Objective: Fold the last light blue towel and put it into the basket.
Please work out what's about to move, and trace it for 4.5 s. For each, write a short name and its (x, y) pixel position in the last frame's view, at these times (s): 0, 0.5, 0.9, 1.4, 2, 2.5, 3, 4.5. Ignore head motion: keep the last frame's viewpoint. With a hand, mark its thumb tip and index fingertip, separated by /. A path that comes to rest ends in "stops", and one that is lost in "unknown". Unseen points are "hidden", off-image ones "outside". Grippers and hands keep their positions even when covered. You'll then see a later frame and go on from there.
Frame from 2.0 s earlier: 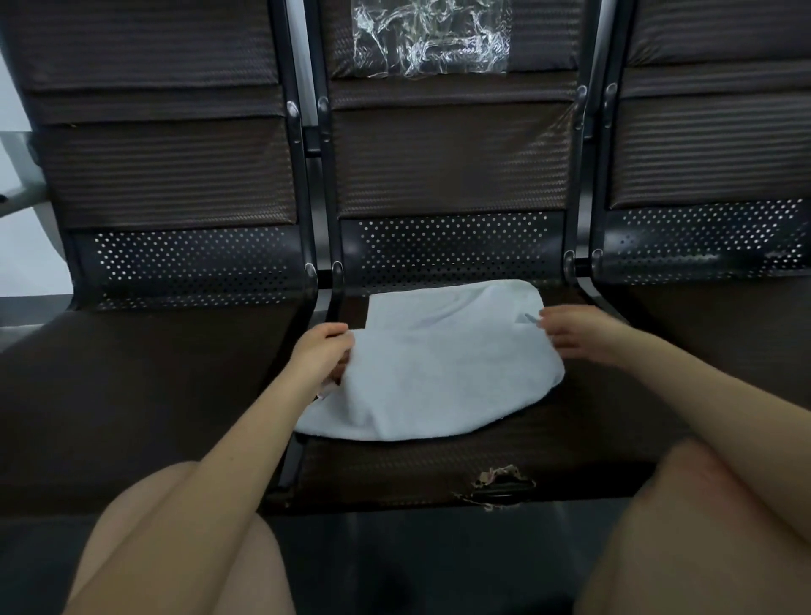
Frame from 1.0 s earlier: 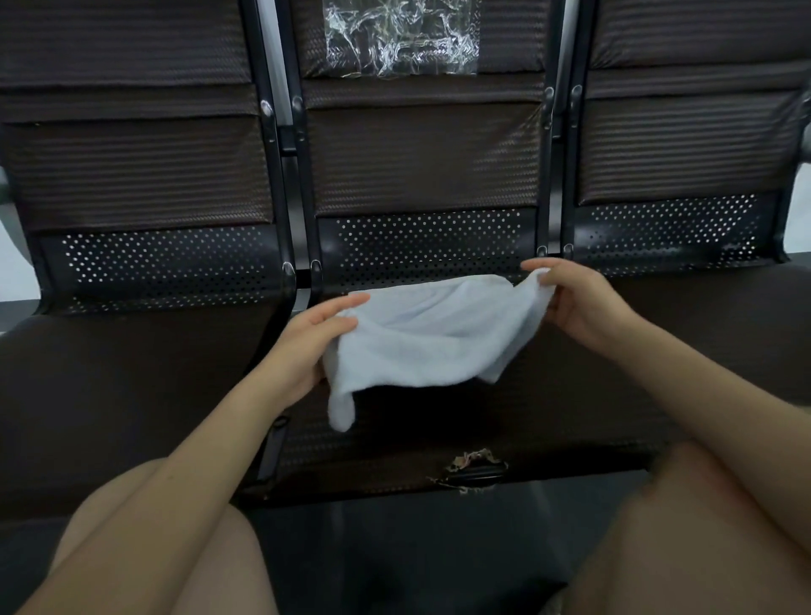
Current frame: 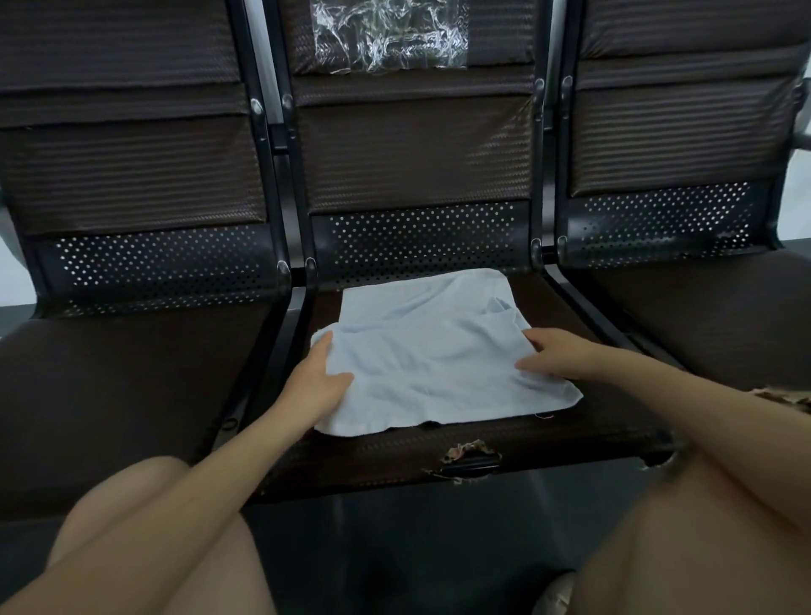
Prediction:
light blue towel: (433, 353) (432, 356) (428, 348) (425, 334) (432, 329) (426, 328) (425, 346) (425, 376)
left hand: (348, 369)/(327, 327) (329, 383)/(333, 352) (416, 429)/(425, 412) (387, 359)/(411, 363) (343, 330)/(361, 325) (342, 306)/(339, 290) (342, 372)/(350, 369) (320, 338)/(325, 317)
right hand: (516, 365)/(512, 357) (532, 363)/(531, 322) (468, 388)/(453, 379) (462, 366)/(451, 375) (508, 313)/(501, 315) (494, 333)/(506, 291) (500, 351)/(488, 319) (514, 324)/(513, 320)

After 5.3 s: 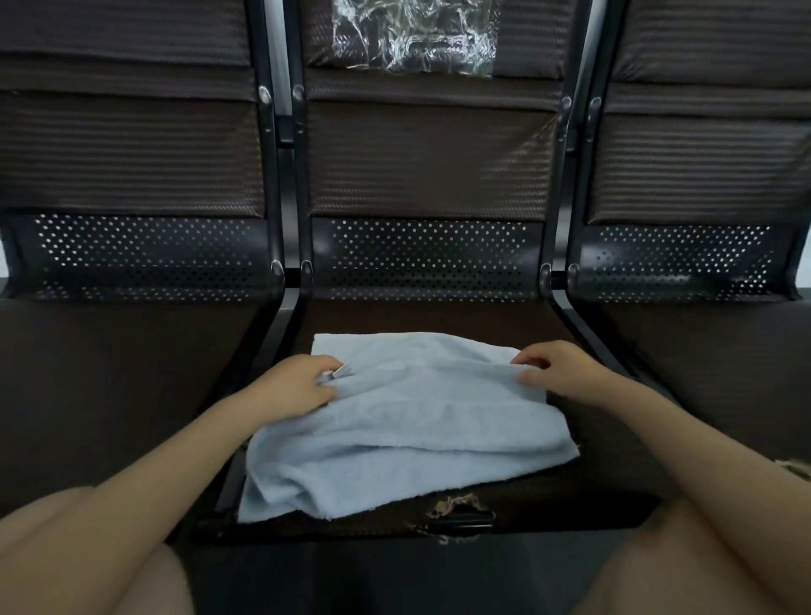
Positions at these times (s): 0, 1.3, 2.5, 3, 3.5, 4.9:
light blue towel: (412, 421) (400, 418) (404, 217) (405, 328) (406, 411) (401, 397)
left hand: (336, 388)/(339, 383) (328, 294)/(338, 291) (144, 44)/(163, 1) (132, 74)/(144, 28) (277, 269)/(290, 259) (287, 419)/(282, 382)
right hand: (515, 376)/(509, 372) (506, 342)/(501, 341) (651, 41)/(629, 39) (611, 67)/(602, 52) (514, 267)/(509, 267) (488, 402)/(497, 372)

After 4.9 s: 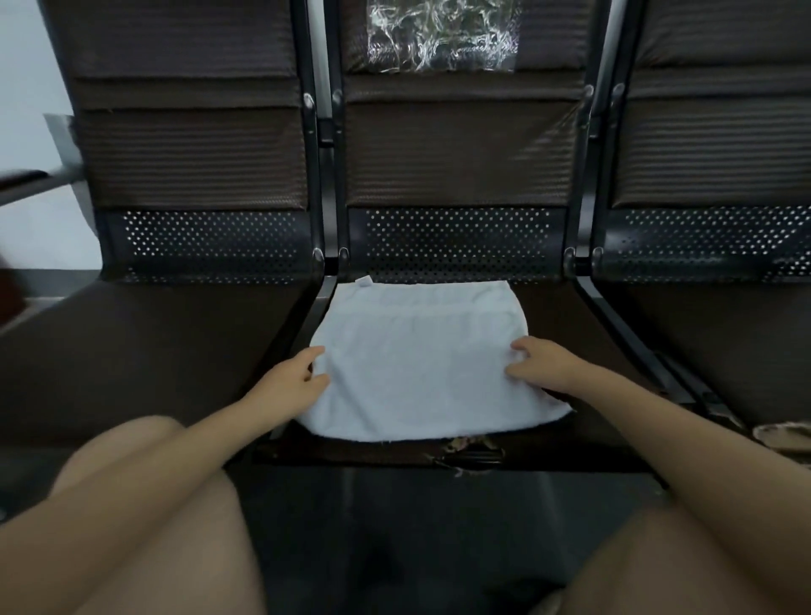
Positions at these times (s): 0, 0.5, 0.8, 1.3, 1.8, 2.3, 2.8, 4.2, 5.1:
light blue towel: (424, 359) (423, 362) (430, 368) (423, 369) (414, 351) (414, 343) (424, 347) (431, 364) (397, 361)
left hand: (327, 372)/(322, 343) (309, 387)/(312, 367) (304, 406)/(313, 381) (361, 424)/(373, 411) (415, 426)/(415, 394) (336, 367)/(349, 353) (315, 362)/(329, 350) (338, 330)/(335, 307) (382, 350)/(386, 338)
right hand: (504, 366)/(514, 342) (515, 384)/(514, 360) (545, 396)/(535, 378) (468, 428)/(456, 404) (438, 394)/(438, 403) (438, 366)/(429, 358) (504, 368)/(499, 373) (509, 337)/(526, 315) (447, 303)/(439, 276)

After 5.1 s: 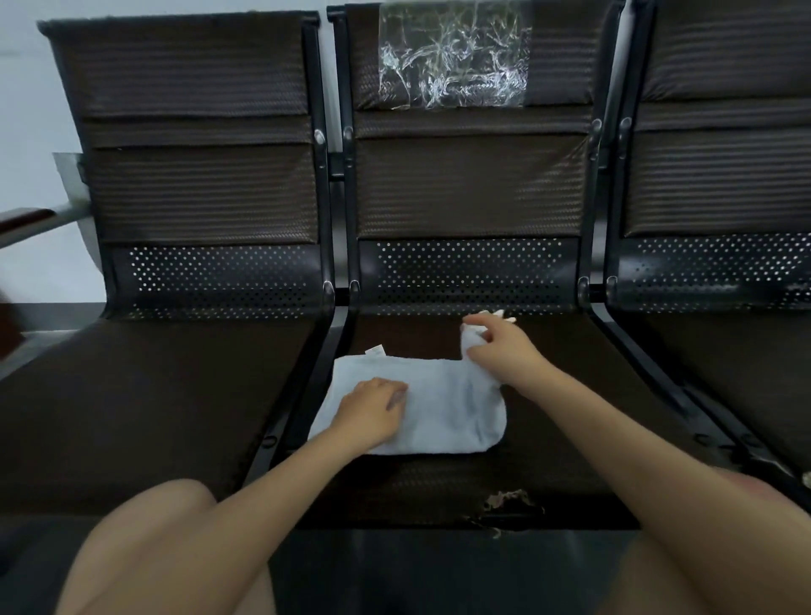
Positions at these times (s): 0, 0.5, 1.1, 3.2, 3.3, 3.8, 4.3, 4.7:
light blue towel: (421, 404) (410, 410) (407, 411) (426, 343) (413, 318) (243, 343) (62, 527) outside
left hand: (404, 393)/(407, 379) (423, 389)/(417, 359) (422, 378)/(419, 369) (384, 345)/(392, 352) (363, 318)/(370, 322) (159, 347)/(161, 332) outside outside
right hand: (473, 344)/(462, 315) (468, 381)/(474, 358) (451, 362)/(457, 341) (415, 343)/(415, 297) (397, 308)/(393, 269) (192, 321)/(202, 303) outside outside

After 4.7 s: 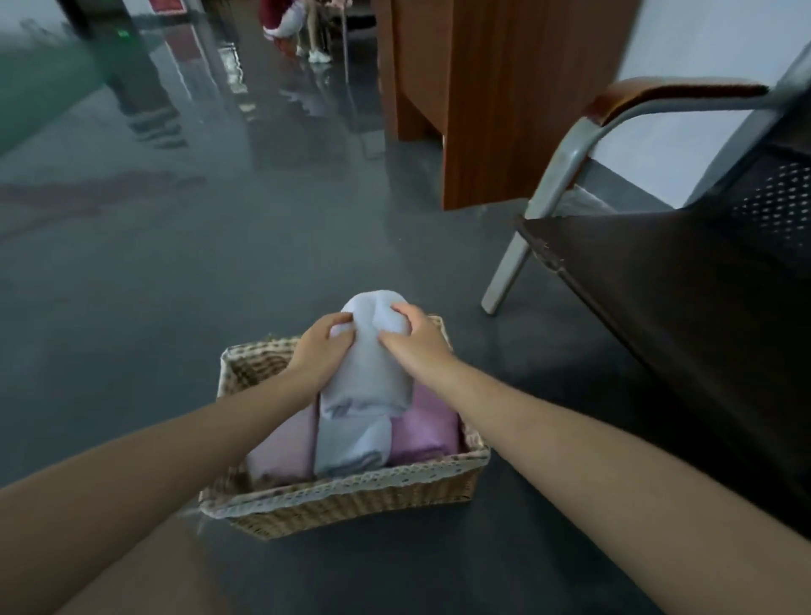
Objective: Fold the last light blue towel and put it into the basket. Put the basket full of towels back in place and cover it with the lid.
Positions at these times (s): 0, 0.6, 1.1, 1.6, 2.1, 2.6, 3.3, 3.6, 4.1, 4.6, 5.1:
light blue towel: (367, 355) (285, 427) (479, 273) stops
wicker basket with checkered lining: (345, 437) (345, 437) (349, 413) (366, 378) (423, 297) (425, 145) (462, 62) (524, 77) (568, 111) (552, 168) (549, 167)
left hand: (354, 326)/(360, 312) (286, 412)/(271, 405) (243, 384)/(229, 355) (244, 361)/(236, 338) (295, 265)/(287, 246) (302, 92)/(297, 97) (411, 28)/(415, 31) (494, 43)/(501, 46) (544, 96)/(550, 98) (536, 146)/(541, 150) (564, 158)/(565, 162)
right hand: (386, 334)/(393, 303) (292, 414)/(304, 392) (443, 348)/(453, 319) (447, 314)/(446, 296) (513, 245)/(510, 233) (540, 123)/(537, 129) (560, 70)/(569, 76) (624, 96)/(640, 103) (647, 126)/(659, 137) (606, 198)/(616, 205) (629, 205)/(647, 221)

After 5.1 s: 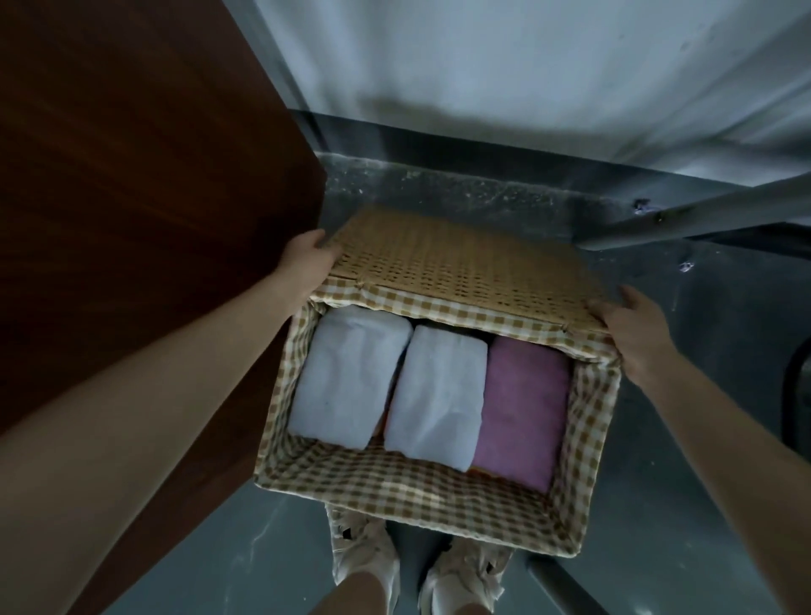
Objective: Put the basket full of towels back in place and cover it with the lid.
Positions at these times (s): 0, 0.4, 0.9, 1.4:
wicker basket with checkered lining: (437, 412) (437, 412) (437, 412) (453, 425)
woven basket lid: (463, 269) (518, 176) (458, 442) (453, 414)
left hand: (340, 250)/(331, 232) (260, 190)/(323, 213) (296, 374)/(286, 323) (307, 389)/(290, 343)
right hand: (588, 305)/(616, 289) (736, 253)/(663, 263) (625, 455)/(637, 407) (559, 447)/(628, 421)

